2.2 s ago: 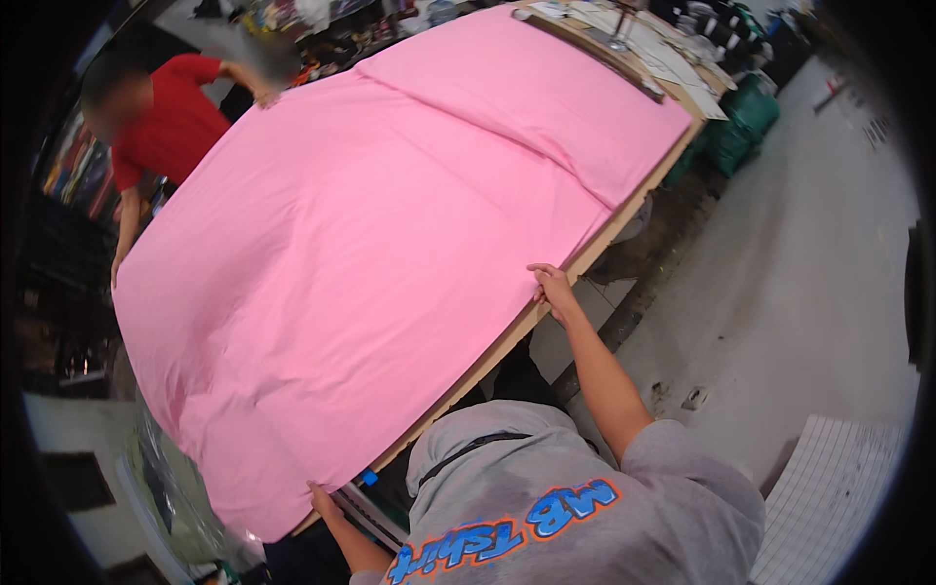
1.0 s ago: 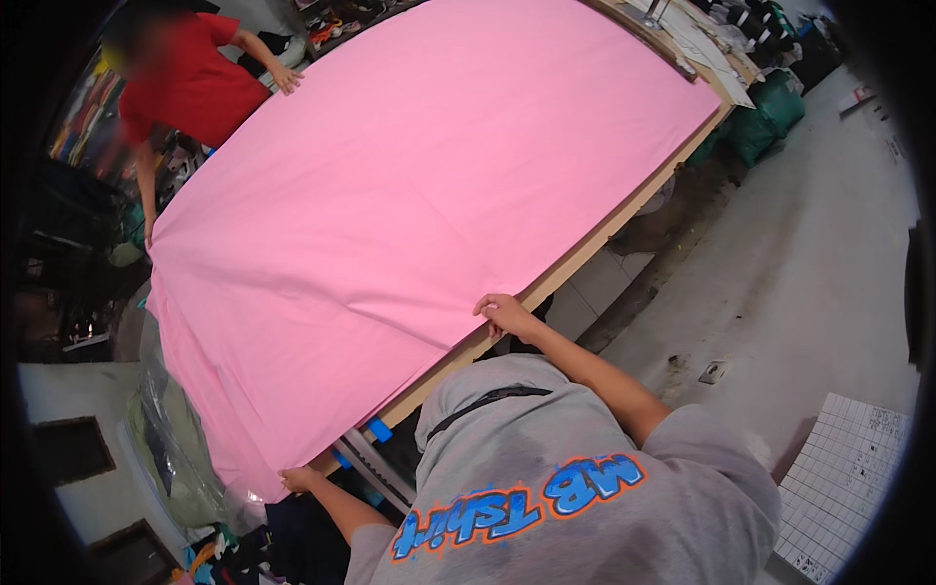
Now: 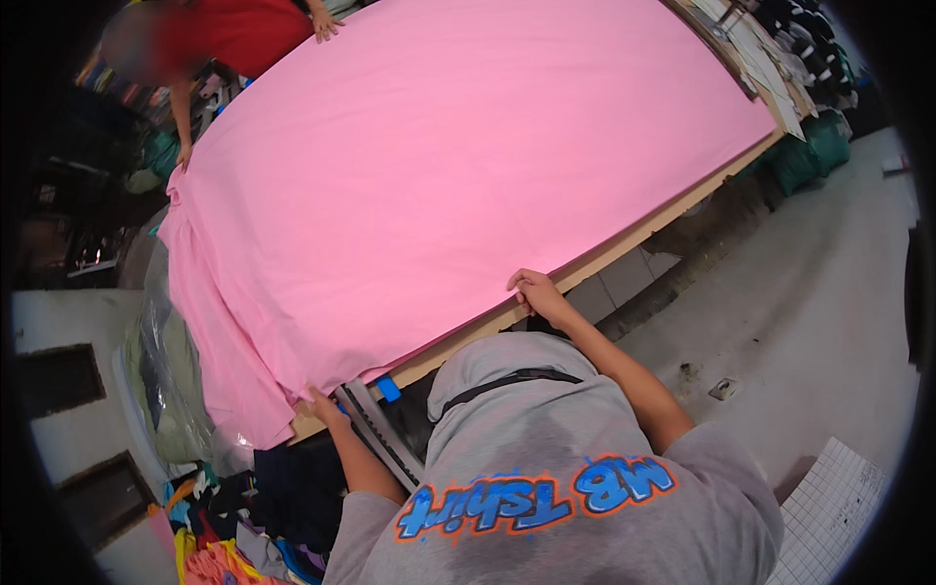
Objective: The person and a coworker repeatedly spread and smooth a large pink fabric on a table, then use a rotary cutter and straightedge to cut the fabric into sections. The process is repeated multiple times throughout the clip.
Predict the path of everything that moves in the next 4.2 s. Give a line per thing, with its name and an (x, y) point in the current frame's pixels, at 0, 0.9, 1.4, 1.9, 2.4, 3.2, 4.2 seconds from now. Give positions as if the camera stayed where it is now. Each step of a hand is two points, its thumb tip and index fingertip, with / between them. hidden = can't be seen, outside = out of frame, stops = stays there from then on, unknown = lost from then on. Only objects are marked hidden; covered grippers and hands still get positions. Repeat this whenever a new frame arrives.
large pink fabric: (431, 175) (424, 178) (465, 150) stops
electric rotary cutter: hidden hidden hidden hidden hidden (219, 130) (353, 428)
left hand: (313, 384)/(319, 387) (315, 396)/(324, 402) (433, 279)/(440, 269) (835, 370)/(885, 357) (528, 322)/(528, 316) (479, 357)/(480, 356) (359, 471)/(382, 456)
right hand: (521, 285)/(510, 288) (527, 282)/(518, 288) (616, 334)/(615, 334) (619, 307)/(617, 301) (620, 276)/(621, 276) (602, 274)/(601, 281) (551, 306)/(551, 306)

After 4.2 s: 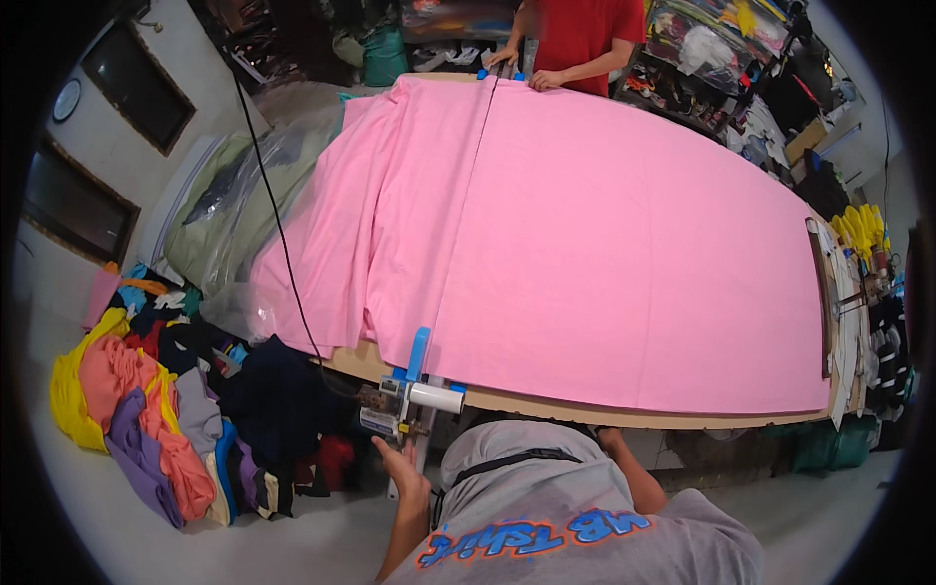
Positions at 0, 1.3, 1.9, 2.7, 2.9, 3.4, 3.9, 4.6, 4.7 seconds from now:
large pink fabric: (570, 249) (570, 249) (570, 249) (427, 170) (763, 286) (832, 265) (746, 280) (810, 307) (816, 312)
long brown metal weight bar: (823, 295) (823, 295) (823, 295) (823, 295) (823, 295) (823, 295) (823, 295) (831, 313) (830, 314)
electric rotary cutter: (409, 402) (499, 36) (499, 36) hidden hidden hidden hidden hidden hidden
left hand: (372, 436)/(389, 438) (389, 434)/(391, 439) (368, 431)/(372, 433) (343, 158)/(368, 161) unknown
right hand: (596, 430)/(593, 430) (662, 351)/(674, 342) (454, 404)/(444, 388) (681, 488)/(679, 491) (672, 496)/(669, 501) (752, 503)/(748, 499) (782, 461)/(776, 461) (814, 372)/(813, 362) (813, 374)/(812, 363)

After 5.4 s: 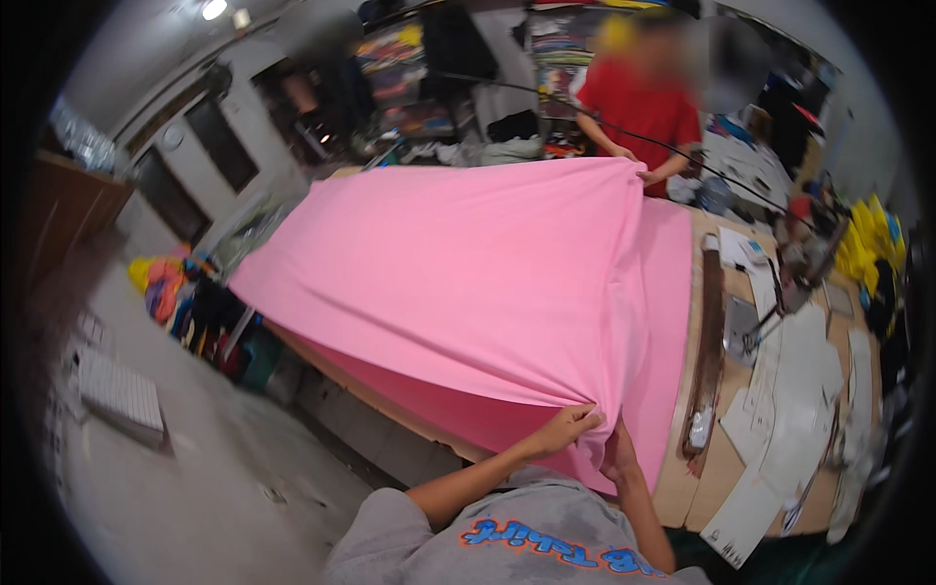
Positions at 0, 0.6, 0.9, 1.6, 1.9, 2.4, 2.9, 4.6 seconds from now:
large pink fabric: (468, 278) (482, 289) (497, 289) (515, 315) (524, 321) (520, 334) (503, 331) (538, 348)
left hand: (598, 415)/(601, 426) (446, 349)/(437, 345) (521, 380)/(533, 373) (383, 379)/(385, 371) (388, 396)/(388, 386) (404, 399)/(394, 380) (416, 401)/(401, 379) (410, 432)/(406, 414)
right hand: (618, 410)/(589, 413) (721, 429)/(720, 422) (687, 440)/(687, 435) (640, 464)/(645, 467) (628, 485)/(642, 486) (663, 483)/(658, 492) (657, 486)/(653, 500) (623, 457)/(645, 444)

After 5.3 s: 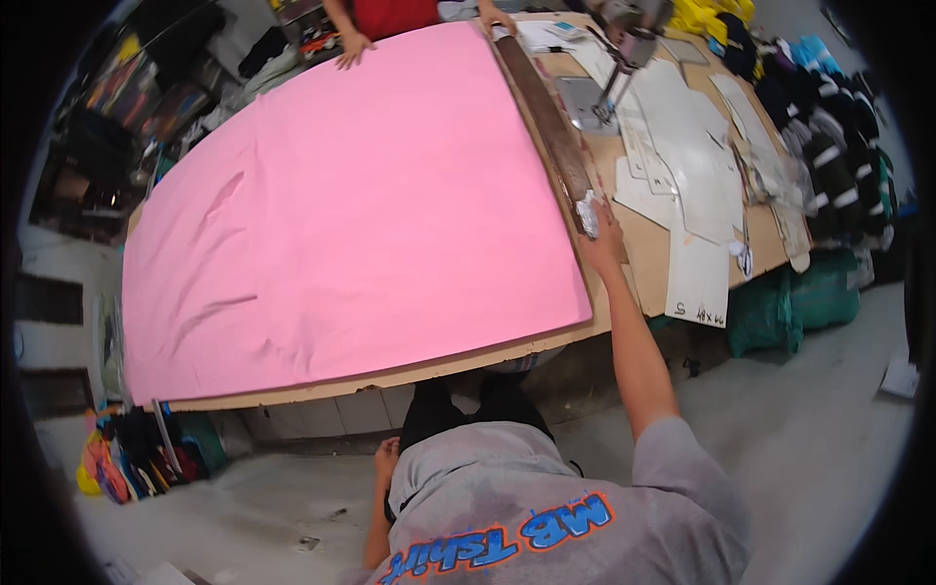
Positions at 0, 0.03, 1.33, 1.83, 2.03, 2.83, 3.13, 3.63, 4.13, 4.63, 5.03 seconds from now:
large pink fabric: (366, 227) (366, 227) (294, 254) (274, 263) (265, 257) (223, 282) (228, 282) (250, 277) (246, 273) (239, 283) (236, 282)
long brown metal weight bar: (546, 124) (543, 124) (475, 143) stops
left hand: (394, 440)/(396, 438) (394, 442)/(396, 439) (206, 363)/(213, 364) (188, 366)/(195, 371) (179, 365)/(188, 369) (137, 377)/(151, 380) (132, 378)/(143, 377) (150, 371)/(159, 370) (144, 385)/(150, 385) (158, 389)/(165, 390) (155, 394)/(163, 395)
right hand: (582, 238)/(595, 202) (580, 237)/(592, 201) (365, 419)/(367, 409) (289, 413)/(294, 403) (263, 385)/(274, 372) (221, 386)/(226, 384) (194, 394)/(199, 395) (248, 376)/(256, 379) (242, 378)/(243, 382) (250, 381)/(253, 388) (249, 383)/(250, 394)

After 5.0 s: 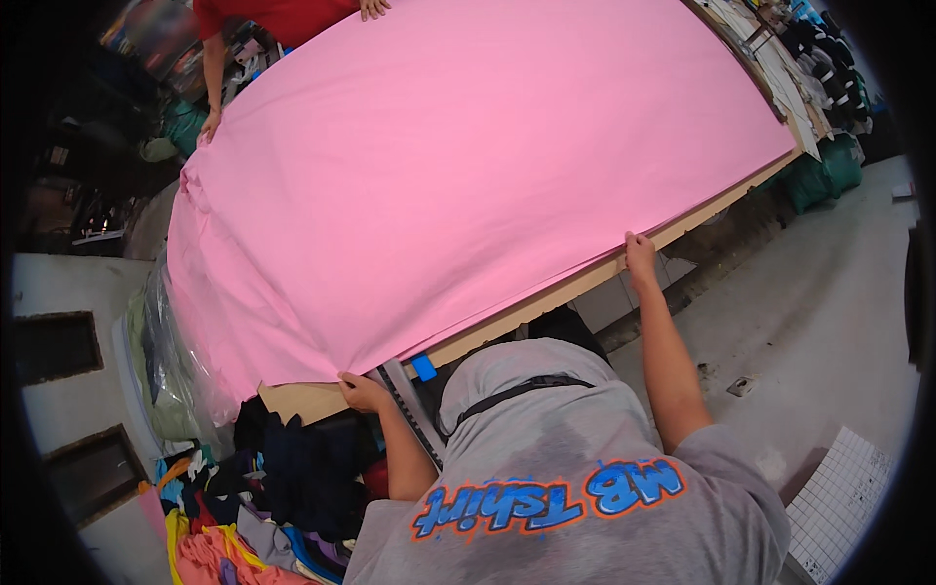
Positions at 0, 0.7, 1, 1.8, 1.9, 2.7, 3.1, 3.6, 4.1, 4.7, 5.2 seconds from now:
large pink fabric: (453, 168) (446, 181) (485, 160) (544, 127) (549, 118) (594, 127) (460, 164) stops
electric rotary cutter: hidden hidden hidden hidden hidden hidden hidden hidden (291, 220) (387, 428) (289, 221)
left hand: (341, 373)/(348, 374) (351, 374)/(358, 378) (350, 373)/(351, 377) (369, 380)/(360, 380) (409, 372)/(400, 369) (521, 353)/(523, 351) (517, 356)/(520, 354) (507, 345)/(508, 342) (404, 377)/(396, 371) (437, 450)/(435, 446) (329, 277)/(307, 245)
right hand: (629, 233)/(628, 250) (633, 235)/(631, 248) (621, 238)/(619, 241) (663, 208)/(657, 220) (675, 200)/(671, 213) (713, 192)/(709, 198) (672, 129)/(681, 118) (697, 217)/(707, 215) (624, 277)/(619, 281) (591, 293)/(587, 295) (591, 288)/(587, 289)

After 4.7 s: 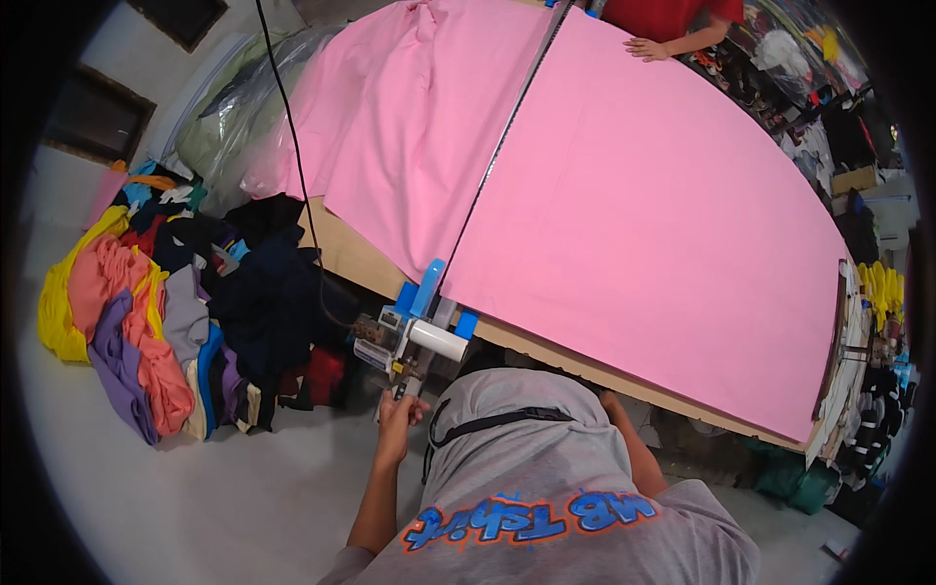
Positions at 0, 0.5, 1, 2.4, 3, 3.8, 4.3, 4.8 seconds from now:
large pink fabric: (585, 197) (585, 197) (585, 197) (417, 112) hidden (801, 282) (831, 310) (837, 359)
electric rotary cutter: (408, 342) (497, 122) outside outside hidden hidden hidden hidden
left hand: (411, 393)/(409, 387) (505, 198)/(510, 157) (534, 291)/(546, 286) (409, 229)/(402, 241) unknown
right hand: (601, 393)/(596, 391) (605, 390)/(601, 388) (629, 436)/(627, 432) (635, 433)/(631, 435) (644, 469)/(638, 463) (675, 495)/(671, 490) (790, 423)/(791, 415) (799, 405)/(802, 395)

